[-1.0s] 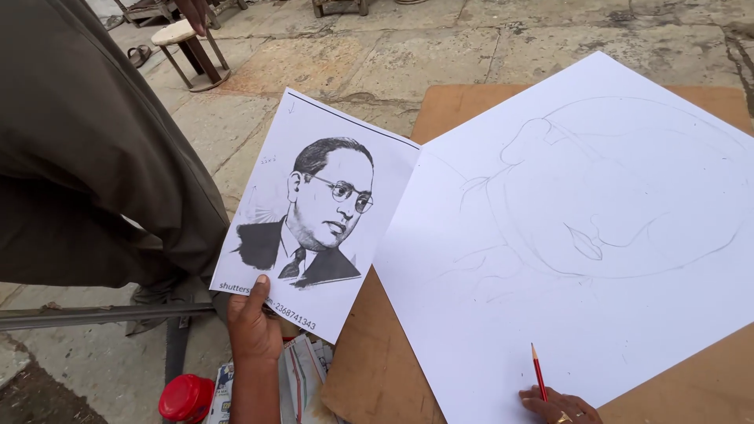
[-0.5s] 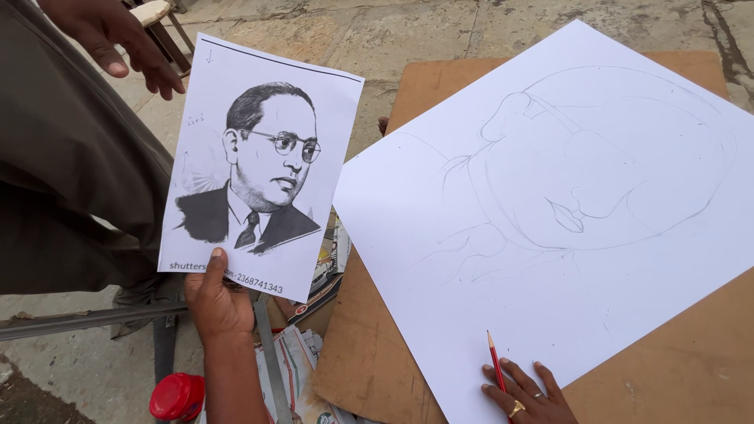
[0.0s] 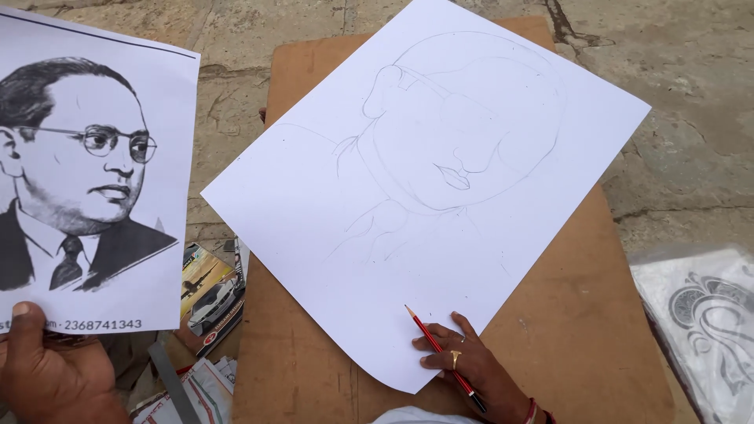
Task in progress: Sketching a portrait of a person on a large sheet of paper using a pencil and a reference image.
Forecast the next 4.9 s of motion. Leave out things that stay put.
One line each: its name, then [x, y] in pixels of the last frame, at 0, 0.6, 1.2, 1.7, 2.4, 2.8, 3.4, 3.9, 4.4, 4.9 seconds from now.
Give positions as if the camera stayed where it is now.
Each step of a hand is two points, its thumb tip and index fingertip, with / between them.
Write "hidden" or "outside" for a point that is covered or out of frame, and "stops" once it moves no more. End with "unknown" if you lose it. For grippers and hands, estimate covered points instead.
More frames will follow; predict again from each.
printed reference portrait: [82, 177] [92, 125] hidden hidden hidden hidden hidden hidden hidden hidden
large white sheet with pencil sketch: [424, 183] [423, 193] [441, 199] [430, 207] [435, 205] [433, 205] [436, 211] stops
red pencil: [445, 358] [581, 352] [653, 340] [646, 332] [633, 328] [652, 340] [641, 341] [641, 342] [643, 343] [655, 337]
left hand: [36, 313]/[30, 294] [198, 279]/[193, 278] [230, 338]/[228, 344] [176, 323]/[177, 317] [211, 335]/[212, 337] [232, 337]/[240, 342] [250, 365]/[239, 363] [266, 369]/[250, 363] [258, 364]/[241, 361] [259, 384]/[248, 396]
right hand: [442, 369]/[426, 371] [573, 366]/[552, 356] [631, 341]/[614, 326] [622, 332]/[619, 319] [602, 330]/[615, 314] [620, 335]/[639, 320] [605, 345]/[629, 327] [604, 342]/[629, 325] [605, 348]/[630, 330] [615, 337]/[642, 323]

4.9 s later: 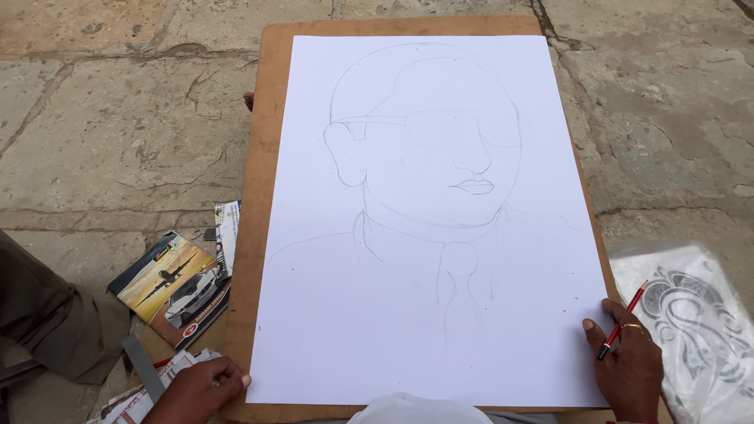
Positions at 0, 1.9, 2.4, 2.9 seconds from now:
red pencil: [622, 320] [639, 346] [636, 351] [633, 356]
small metal binder clip: hidden hidden [159, 370] [143, 406]
left hand: [244, 377]/[233, 389] [136, 395]/[137, 386] [171, 370]/[150, 355] [156, 400]/[142, 395]
right hand: [586, 321]/[611, 309] [609, 333]/[628, 325] [578, 338]/[589, 316] [592, 385]/[607, 358]

